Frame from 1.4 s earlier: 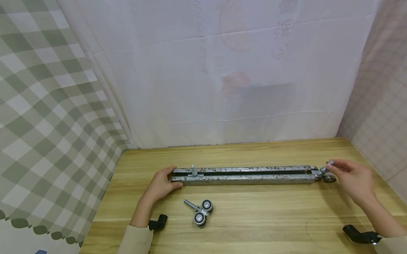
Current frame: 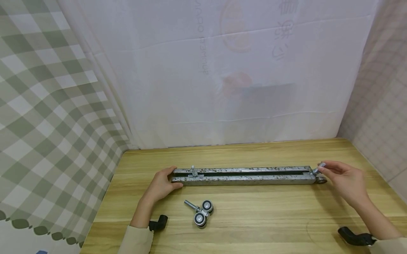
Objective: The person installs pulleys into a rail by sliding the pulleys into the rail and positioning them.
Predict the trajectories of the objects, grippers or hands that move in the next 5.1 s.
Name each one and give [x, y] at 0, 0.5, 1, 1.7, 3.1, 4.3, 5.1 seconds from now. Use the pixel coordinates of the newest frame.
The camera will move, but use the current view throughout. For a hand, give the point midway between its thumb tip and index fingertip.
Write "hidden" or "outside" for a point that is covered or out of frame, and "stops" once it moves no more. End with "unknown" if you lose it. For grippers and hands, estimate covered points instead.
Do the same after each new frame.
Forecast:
four-wheel metal pulley with bolt: [315, 174] [311, 172] [307, 172] [300, 172] [283, 172] [272, 173] [265, 173]
right hand: [327, 167] [323, 166] [318, 166] [310, 166] [293, 168] [281, 169] [274, 170]

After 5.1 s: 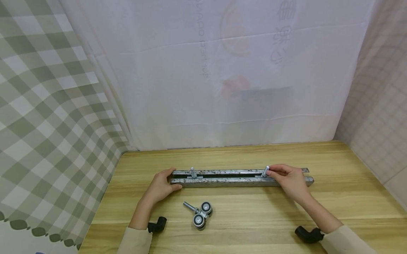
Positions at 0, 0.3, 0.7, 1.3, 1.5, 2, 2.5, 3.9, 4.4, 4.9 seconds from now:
four-wheel metal pulley with bolt: [264, 174] [261, 174] [258, 174] [252, 174] [250, 174] [246, 173] [243, 174] [239, 174] stops
right hand: [273, 171] [269, 172] [266, 172] [260, 172] [258, 172] [253, 172] [249, 172] [233, 175] [208, 191] [188, 202]

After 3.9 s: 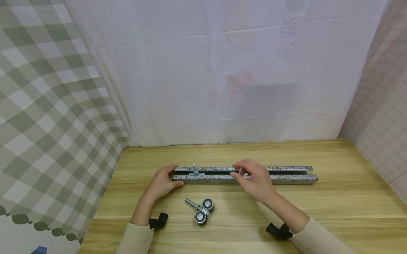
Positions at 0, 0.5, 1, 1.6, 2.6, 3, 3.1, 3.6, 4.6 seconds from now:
four-wheel metal pulley with bolt: [202, 210] [202, 210] [202, 210] [201, 212] [201, 213] [203, 215] [203, 215] [207, 218] [213, 219]
right hand: [236, 173] [210, 188] [190, 199] [186, 207] [193, 205] [193, 206] [194, 206] [200, 209] [216, 217]

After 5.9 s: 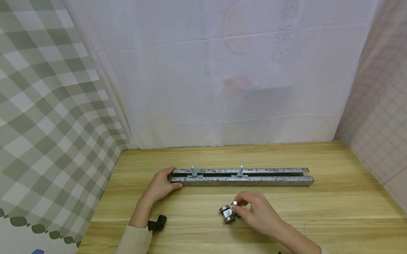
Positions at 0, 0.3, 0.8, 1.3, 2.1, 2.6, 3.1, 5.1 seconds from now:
four-wheel metal pulley with bolt: [231, 211] [236, 208] [244, 205] [248, 203] [259, 200] [265, 199] [272, 197] [307, 193]
right hand: [236, 210] [242, 207] [250, 202] [256, 199] [268, 196] [275, 194] [282, 193] [323, 187]

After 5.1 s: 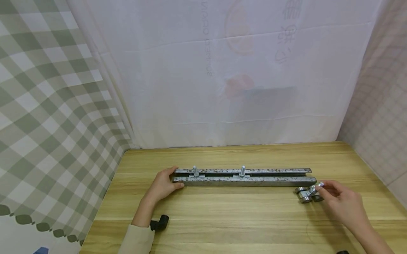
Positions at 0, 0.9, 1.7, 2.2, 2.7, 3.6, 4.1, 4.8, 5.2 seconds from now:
four-wheel metal pulley with bolt: [309, 193] [322, 192] [331, 189] [331, 183] [327, 179] [321, 176] [318, 176] [312, 174] [307, 173]
right hand: [325, 188] [340, 187] [350, 181] [348, 176] [343, 171] [335, 169] [330, 170] [323, 170] [319, 170]

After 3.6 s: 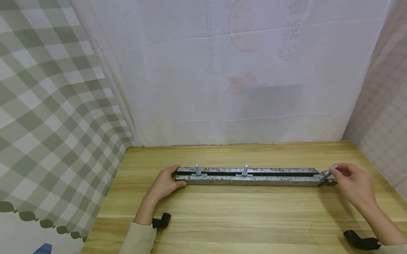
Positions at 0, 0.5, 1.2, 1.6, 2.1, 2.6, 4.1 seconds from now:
four-wheel metal pulley with bolt: [326, 176] [322, 176] [316, 174] [312, 173] [310, 173] [306, 173] hidden
right hand: [340, 170] [335, 170] [328, 170] [323, 170] [320, 170] [315, 169] unknown

